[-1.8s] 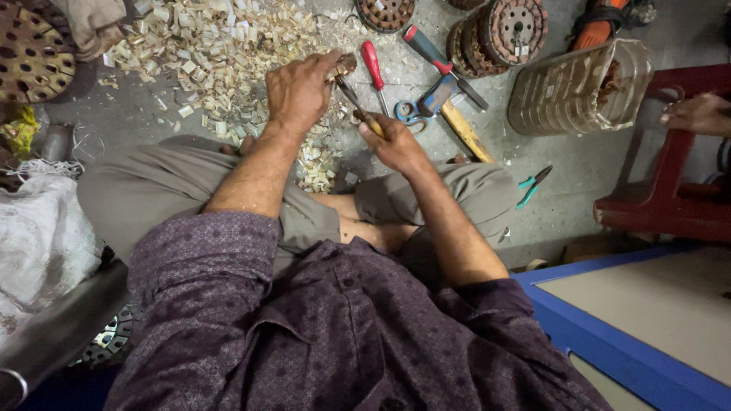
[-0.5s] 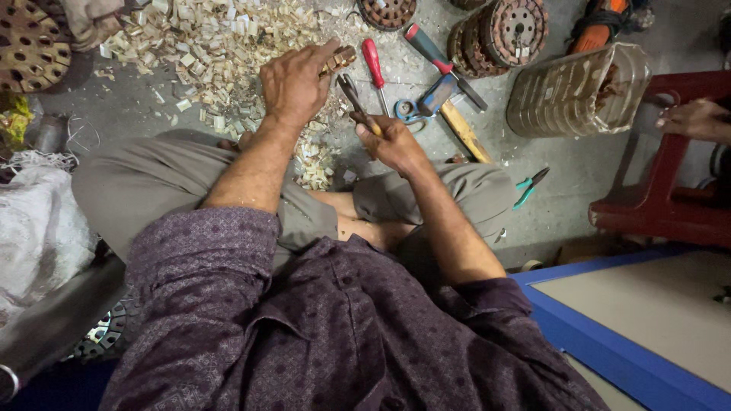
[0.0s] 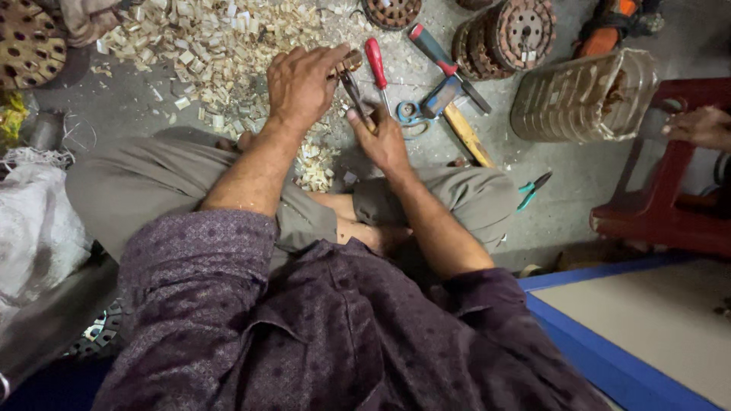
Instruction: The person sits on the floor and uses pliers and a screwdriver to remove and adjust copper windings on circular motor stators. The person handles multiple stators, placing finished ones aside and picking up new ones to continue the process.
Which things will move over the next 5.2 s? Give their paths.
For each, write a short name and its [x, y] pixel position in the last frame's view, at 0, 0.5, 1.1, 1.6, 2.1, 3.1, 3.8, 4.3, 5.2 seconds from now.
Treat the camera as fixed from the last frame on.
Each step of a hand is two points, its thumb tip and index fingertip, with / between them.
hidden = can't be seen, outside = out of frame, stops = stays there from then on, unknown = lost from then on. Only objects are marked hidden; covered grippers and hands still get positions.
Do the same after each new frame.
right hand: [351, 116]/[368, 114] [344, 117]/[368, 120] [357, 132]/[359, 134] [350, 118]/[368, 115] [346, 117]/[370, 124] [357, 121]/[370, 112] [352, 115]/[371, 124] [358, 134]/[363, 137] [344, 115]/[367, 122]

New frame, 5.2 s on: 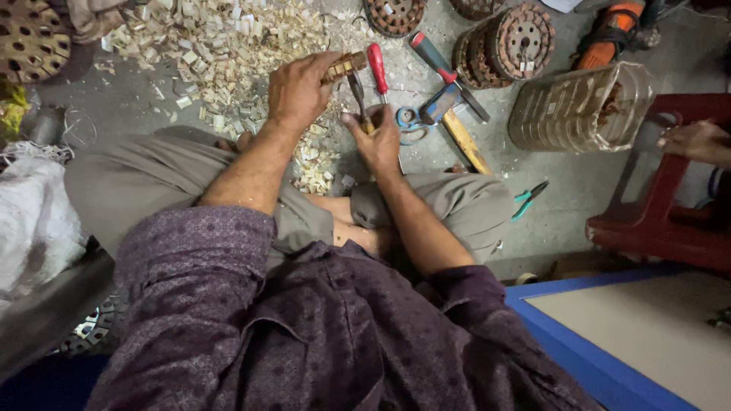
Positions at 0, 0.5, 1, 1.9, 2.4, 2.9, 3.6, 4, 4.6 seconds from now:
right hand: [346, 118]/[368, 126] [360, 131]/[357, 121] [354, 121]/[368, 123] [358, 133]/[358, 128] [348, 123]/[370, 115] [342, 121]/[364, 124] [357, 131]/[365, 135] [345, 125]/[362, 128] [359, 126]/[370, 142]

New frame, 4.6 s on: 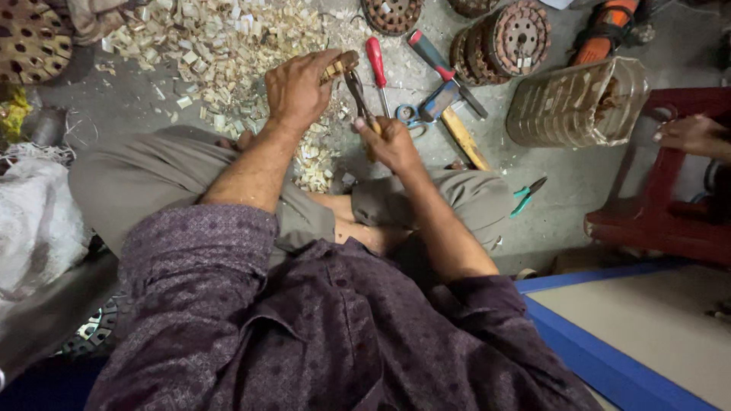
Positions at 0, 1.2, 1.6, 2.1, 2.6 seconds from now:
right hand: [359, 125]/[370, 142] [345, 120]/[367, 125] [361, 127]/[367, 147] [347, 118]/[362, 116] [340, 120]/[364, 125]

